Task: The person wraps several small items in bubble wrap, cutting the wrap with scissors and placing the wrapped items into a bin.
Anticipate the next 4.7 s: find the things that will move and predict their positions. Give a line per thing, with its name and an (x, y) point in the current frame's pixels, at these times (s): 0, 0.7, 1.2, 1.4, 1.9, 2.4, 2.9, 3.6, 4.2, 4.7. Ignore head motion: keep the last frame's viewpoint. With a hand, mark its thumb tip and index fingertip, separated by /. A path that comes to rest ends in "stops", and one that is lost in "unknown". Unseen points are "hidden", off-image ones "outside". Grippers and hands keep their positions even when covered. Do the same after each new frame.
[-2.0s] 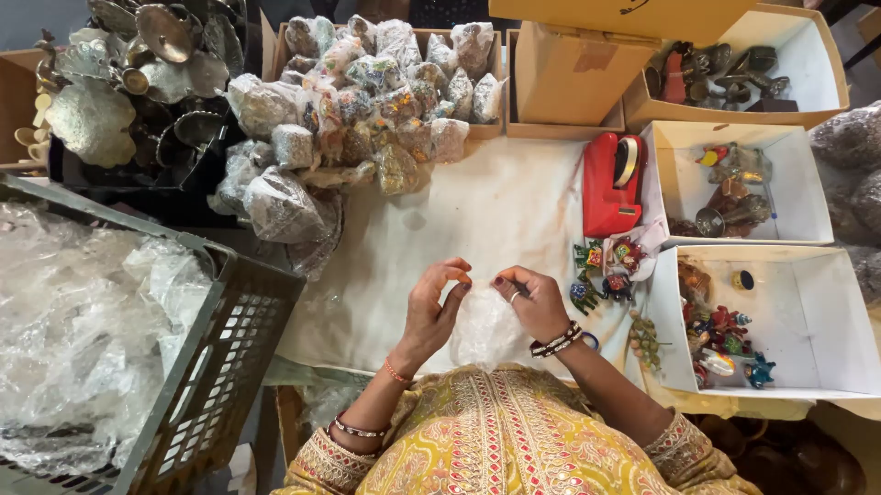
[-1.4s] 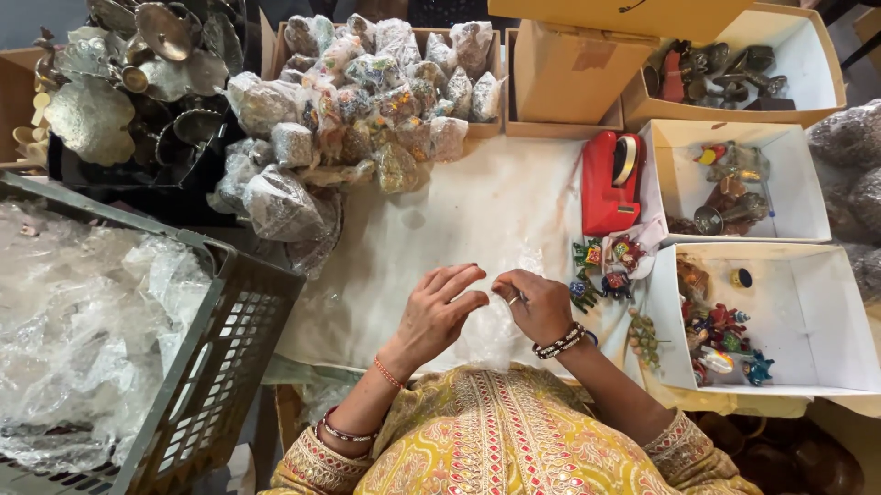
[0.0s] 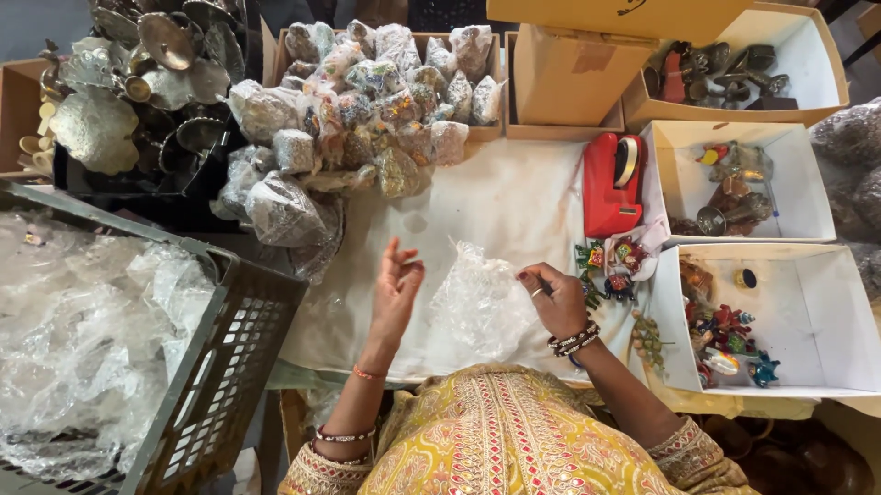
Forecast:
clear bubble wrap sheet: (480, 302) (464, 296) (478, 300) (479, 298) (377, 278) (362, 288) (352, 306) (455, 296) (449, 283) (456, 297)
left hand: (420, 267)/(396, 237) (470, 293)/(469, 293) (485, 312)/(473, 318) (484, 309)/(473, 309) (423, 288)/(416, 283) (410, 292)/(408, 284) (414, 294)/(408, 285) (447, 288)/(451, 293) (445, 282)/(453, 282) (402, 276)/(401, 268)
right hand: (521, 275)/(521, 277) (487, 294)/(491, 263) (508, 271)/(504, 273) (516, 264)/(509, 265) (572, 240)/(569, 240) (489, 261)/(497, 263) (494, 308)/(482, 293) (476, 299)/(471, 295) (474, 298)/(470, 276) (506, 277)/(502, 261)

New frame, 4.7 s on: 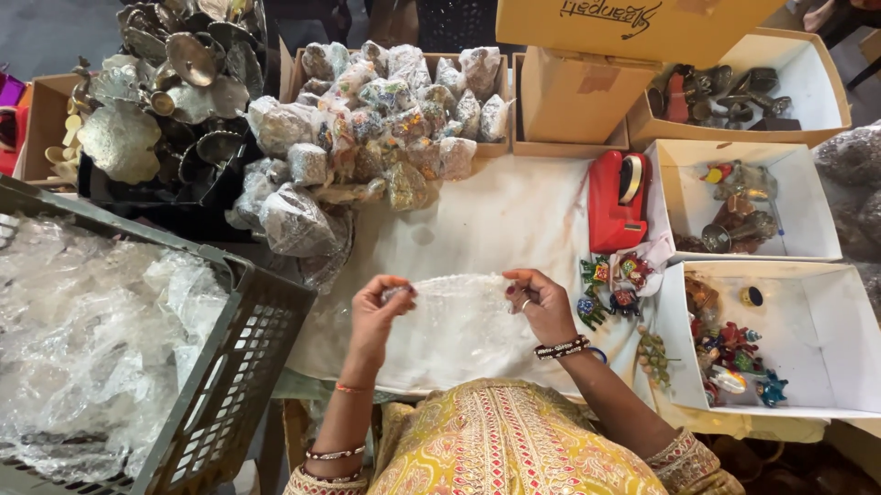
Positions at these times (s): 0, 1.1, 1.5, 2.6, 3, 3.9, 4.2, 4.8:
clear bubble wrap sheet: (460, 313) (446, 296) (449, 299) (434, 293) (444, 299) (433, 295) (417, 289) (417, 279)
left hand: (407, 292)/(406, 284) (459, 291)/(471, 300) (467, 299)/(477, 304) (439, 288)/(456, 292) (465, 307)/(471, 312) (476, 318)/(479, 318) (455, 302)/(460, 306) (449, 301)/(445, 286)
right hand: (509, 295)/(506, 279) (491, 299)/(486, 290) (486, 305)/(493, 285) (485, 317)/(481, 312) (493, 304)/(488, 308) (498, 296)/(483, 292) (482, 320)/(482, 321) (481, 329)/(484, 324)

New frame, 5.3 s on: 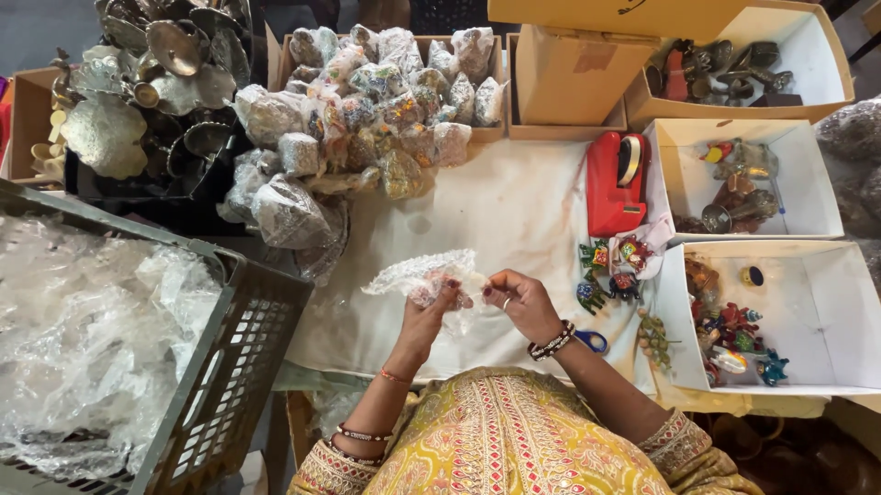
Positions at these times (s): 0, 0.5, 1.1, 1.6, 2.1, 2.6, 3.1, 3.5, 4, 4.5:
clear bubble wrap sheet: (432, 276) (436, 279) (432, 281) (426, 281) (404, 278) (417, 280) (420, 278) (420, 280) (424, 283) (414, 283)
blue-handled scissors: (584, 338) (584, 338) (584, 338) (584, 338) (573, 328) (566, 338) (522, 329) (497, 329) (493, 325) (491, 322)
left hand: (452, 287)/(457, 283) (467, 292)/(464, 290) (465, 292)/(469, 298) (458, 287)/(469, 300) (428, 281)/(432, 268) (445, 289)/(444, 265) (439, 281)/(445, 270) (439, 286)/(444, 274) (443, 289)/(451, 275) (433, 278)/(442, 274)
right hand: (485, 295)/(484, 291) (490, 288)/(487, 298) (477, 295)/(481, 274) (478, 299)/(480, 285) (577, 337)/(582, 329) (577, 358)/(578, 338) (526, 350)/(512, 333) (506, 352)/(488, 334) (502, 355)/(490, 333) (503, 345)/(488, 328)

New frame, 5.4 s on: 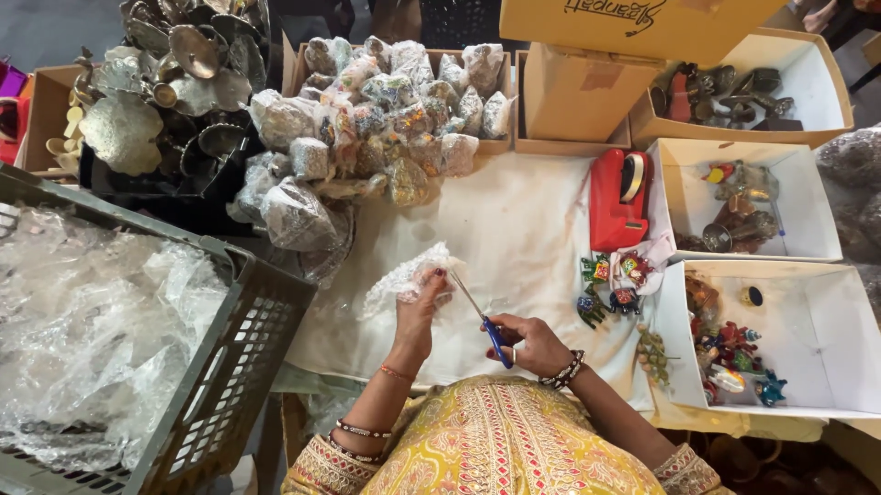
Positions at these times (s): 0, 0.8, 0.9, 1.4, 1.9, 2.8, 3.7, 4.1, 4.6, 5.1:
clear bubble wrap sheet: (414, 276) (409, 268) (412, 269) (425, 277) (426, 279) (427, 280) (424, 283) (399, 287) (416, 291) (465, 320)
blue-handled scissors: (487, 325) (475, 322) (479, 319) (478, 316) (476, 313) (476, 311) (478, 305) (498, 307) (561, 315) (556, 340)
left hand: (439, 275)/(441, 272) (429, 267)/(437, 259) (425, 268)/(439, 257) (448, 281)/(450, 275) (446, 279)/(448, 271) (443, 274)/(446, 270) (442, 277)/(441, 271) (413, 279)/(411, 272) (448, 293)/(447, 286) (492, 335)/(486, 329)
right hand: (494, 351)/(484, 329) (485, 354)/(481, 323) (481, 351)/(480, 325) (475, 345)/(476, 319) (476, 344)/(482, 312) (477, 343)/(483, 315) (489, 333)/(482, 308) (503, 337)/(509, 311) (564, 338)/(577, 321) (527, 312)/(539, 289)

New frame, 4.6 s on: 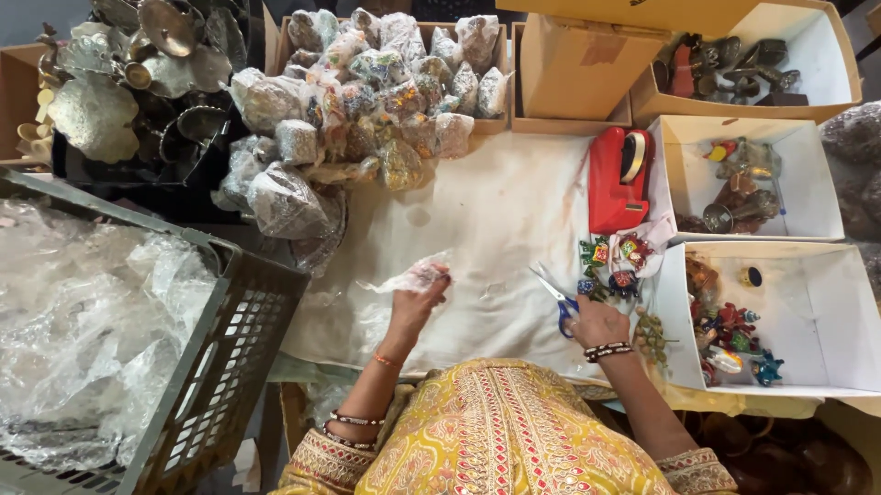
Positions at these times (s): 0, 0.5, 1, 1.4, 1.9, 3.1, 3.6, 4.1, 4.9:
clear bubble wrap sheet: (413, 278) (464, 306) (459, 293) (491, 295) (515, 268) (496, 289) (515, 275) (515, 294) (520, 296)
blue-handled scissors: (563, 301) (566, 333) stops
left hand: (446, 279)/(445, 272) (492, 321)/(486, 314) (485, 310)/(473, 301) (492, 319)/(483, 311) (469, 287)/(469, 285) (480, 281)/(484, 270) (478, 302)/(474, 291) (488, 291)/(485, 286) (480, 285)/(476, 288)
right hand: (564, 321)/(577, 304) (527, 297)/(539, 273) (523, 280)/(515, 272) (522, 276)/(520, 272) (586, 240)/(582, 241) (521, 285)/(511, 277) (543, 259)/(533, 259) (540, 265)/(532, 264) (547, 264)/(539, 264)

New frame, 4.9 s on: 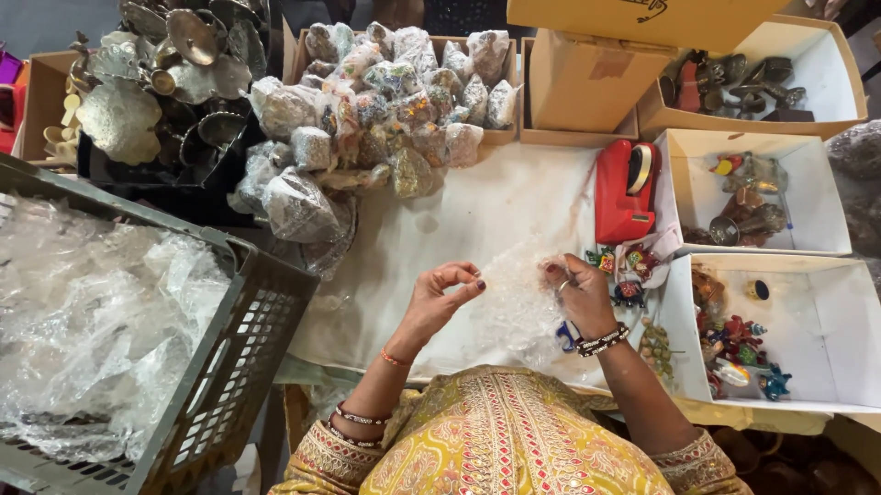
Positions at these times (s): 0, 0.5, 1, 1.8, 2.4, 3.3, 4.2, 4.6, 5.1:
left hand: (481, 288)/(477, 290) (466, 281)/(463, 290) (454, 281)/(459, 288) (493, 306)/(481, 305) (465, 307)/(440, 311) (478, 296)/(467, 250) (530, 308)/(529, 297) (521, 294)/(525, 296) (522, 314)/(538, 302)
right hand: (547, 269)/(540, 269) (547, 274)/(540, 275) (550, 273)/(543, 276) (553, 271)/(545, 274) (541, 271)/(536, 276) (565, 270)/(563, 274) (535, 315)/(536, 284) (552, 308)/(543, 293) (564, 294)/(568, 257)

